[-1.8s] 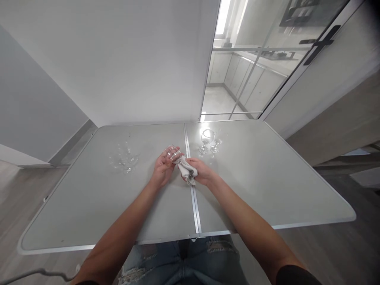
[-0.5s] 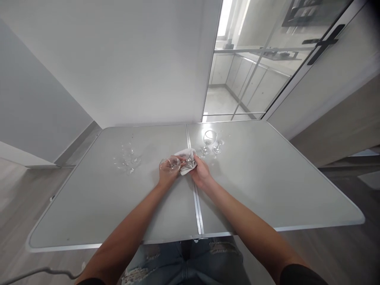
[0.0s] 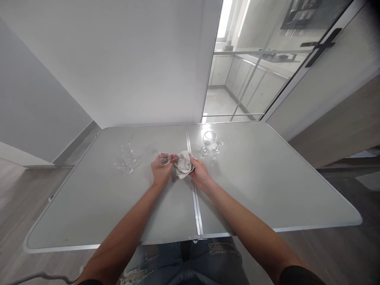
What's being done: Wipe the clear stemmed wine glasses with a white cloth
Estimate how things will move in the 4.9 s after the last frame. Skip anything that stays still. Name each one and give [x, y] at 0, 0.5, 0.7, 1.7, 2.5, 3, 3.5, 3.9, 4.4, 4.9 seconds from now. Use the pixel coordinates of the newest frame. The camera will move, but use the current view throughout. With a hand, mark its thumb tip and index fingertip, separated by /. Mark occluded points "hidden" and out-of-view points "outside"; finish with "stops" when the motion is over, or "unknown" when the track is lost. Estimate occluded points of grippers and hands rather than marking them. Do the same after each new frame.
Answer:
white cloth: [183, 165] [184, 159] [186, 165] [186, 162] [183, 164] [183, 166] [193, 165] [192, 168] [221, 165] [243, 163]
clear stemmed wine glass: [167, 160] [168, 162] [167, 160] [168, 162] [168, 161] [162, 158] [156, 155] [179, 159] [220, 150] [251, 143]
left hand: [177, 158]/[173, 158] [180, 160]/[175, 160] [179, 160]/[174, 160] [179, 160]/[174, 160] [179, 160]/[174, 160] [174, 157]/[170, 156] [161, 152]/[161, 154] [183, 162]/[180, 159] [187, 166]/[185, 155] [183, 162]/[184, 156]
right hand: [189, 155]/[186, 158] [191, 155]/[186, 157] [190, 156]/[187, 159] [191, 157]/[187, 160] [188, 158]/[184, 159] [187, 162]/[186, 163] [201, 161]/[197, 156] [183, 168]/[182, 166] unknown

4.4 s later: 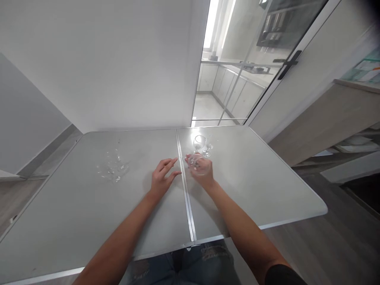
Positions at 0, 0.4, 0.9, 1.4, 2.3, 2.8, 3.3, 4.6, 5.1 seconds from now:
white cloth: [212, 168] [231, 165] [222, 165] [220, 164] [238, 180] [211, 181] [161, 184] [181, 174] [193, 155]
clear stemmed wine glass: [211, 153] [238, 146] [222, 147] [220, 146] stops
clear stemmed wine glass: [109, 173] [109, 173] [109, 173] [109, 173] [109, 173] [109, 173] [147, 173] [166, 168] [165, 163]
left hand: [178, 171]/[177, 160] [174, 167]/[176, 161] [175, 168]/[176, 169] [176, 171]/[177, 174] [174, 169]/[176, 171] [169, 166]/[171, 168] [150, 157]/[167, 163] [175, 178]/[170, 163] [166, 170]/[164, 158]

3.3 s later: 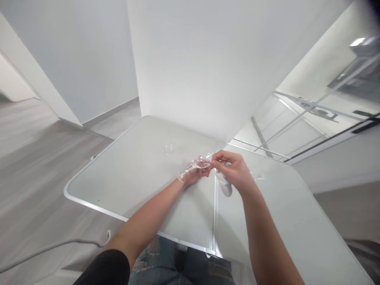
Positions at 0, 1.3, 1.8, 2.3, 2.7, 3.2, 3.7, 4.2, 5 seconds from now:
white cloth: [224, 183] [224, 182] [238, 170] [229, 174] [222, 178] [223, 179] [223, 177] [223, 178] [228, 180]
clear stemmed wine glass: [196, 167] [207, 170] [205, 166] [207, 175] [209, 175] [207, 177] [209, 176] [207, 177] [212, 179]
left hand: [203, 155]/[212, 166] [219, 183]/[214, 168] [209, 172]/[209, 161] [212, 182]/[211, 172] [213, 183]/[213, 171] [212, 185]/[212, 175] [214, 185]/[215, 173] [213, 186]/[213, 174] [220, 187]/[213, 184]
right hand: [210, 161]/[211, 165] [242, 168]/[233, 171] [238, 171]/[234, 171] unknown

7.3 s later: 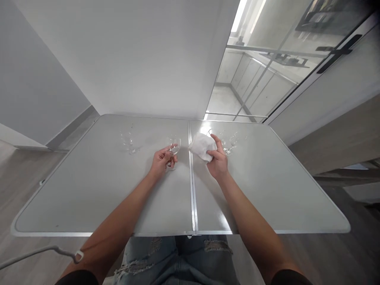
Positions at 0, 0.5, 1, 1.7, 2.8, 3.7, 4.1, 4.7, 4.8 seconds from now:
white cloth: [202, 146] [198, 149] [197, 150] [196, 154] [192, 159] [194, 154] [192, 152] [194, 159] [194, 160]
clear stemmed wine glass: [173, 150] [167, 157] [180, 163] [191, 163] [189, 166] [190, 159] [189, 161] [191, 164] [191, 166]
left hand: [169, 152]/[177, 147] [155, 160]/[175, 158] [173, 163]/[182, 173] [190, 162]/[188, 174] [187, 171]/[181, 169] [187, 164]/[182, 168] [187, 164]/[182, 166] [186, 168]/[180, 173] [188, 170]/[179, 177]
right hand: [209, 151]/[212, 135] [205, 157]/[208, 136] [203, 158]/[199, 148] [207, 147]/[194, 151] [191, 159]/[188, 162] [199, 149]/[190, 148] [196, 158]/[189, 148] [197, 156]/[189, 157] [197, 160]/[189, 159]

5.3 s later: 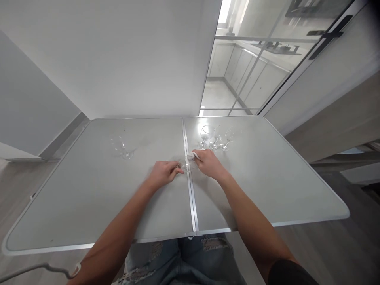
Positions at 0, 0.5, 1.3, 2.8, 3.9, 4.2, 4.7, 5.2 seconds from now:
white cloth: [194, 156] [202, 162] [189, 165] [180, 167] [179, 159] [184, 170] [179, 159] [182, 158]
clear stemmed wine glass: [186, 165] [175, 149] [183, 171] [172, 154] [172, 153] [172, 156] [172, 154] [173, 153]
left hand: [183, 168]/[178, 171] [173, 155]/[168, 157] [187, 169]/[179, 178] [176, 159]/[169, 159] [170, 155]/[173, 148] [166, 157]/[176, 151] [170, 156]/[174, 148] [172, 155]/[175, 147]
right hand: [194, 157]/[197, 164] [198, 148]/[197, 158] [187, 166]/[181, 166] [178, 161]/[177, 167] [181, 163]/[181, 162] [180, 163]/[179, 171] [181, 163]/[181, 163] [179, 162]/[182, 162]

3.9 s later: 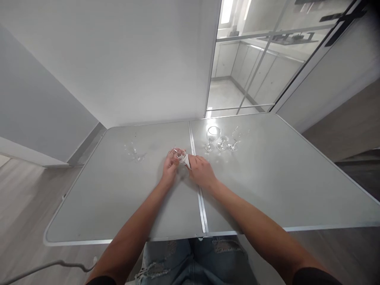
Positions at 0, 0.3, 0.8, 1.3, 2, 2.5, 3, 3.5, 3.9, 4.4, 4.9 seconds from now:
white cloth: [186, 162] [190, 171] [187, 162] [189, 160] [187, 159] [191, 167] [190, 168] [203, 154] [190, 161] stops
clear stemmed wine glass: [179, 156] [178, 159] [179, 156] [180, 156] [178, 154] [179, 156] [179, 158] [175, 155] [170, 165] stops
left hand: [177, 158]/[180, 151] [173, 160]/[183, 153] [177, 158]/[181, 150] [179, 158]/[182, 150] [177, 156]/[179, 148] [175, 161]/[181, 151] [181, 160]/[184, 152] [178, 155]/[174, 149] [185, 158]/[183, 158] [188, 162]/[184, 159] [185, 161]/[183, 159]
right hand: [188, 165]/[188, 164] [187, 165]/[186, 173] [188, 165]/[189, 165] [186, 164]/[189, 164] [187, 163]/[188, 163] [189, 160]/[189, 165] [184, 168]/[187, 168] [205, 147]/[203, 149] [193, 153]/[189, 156] stops

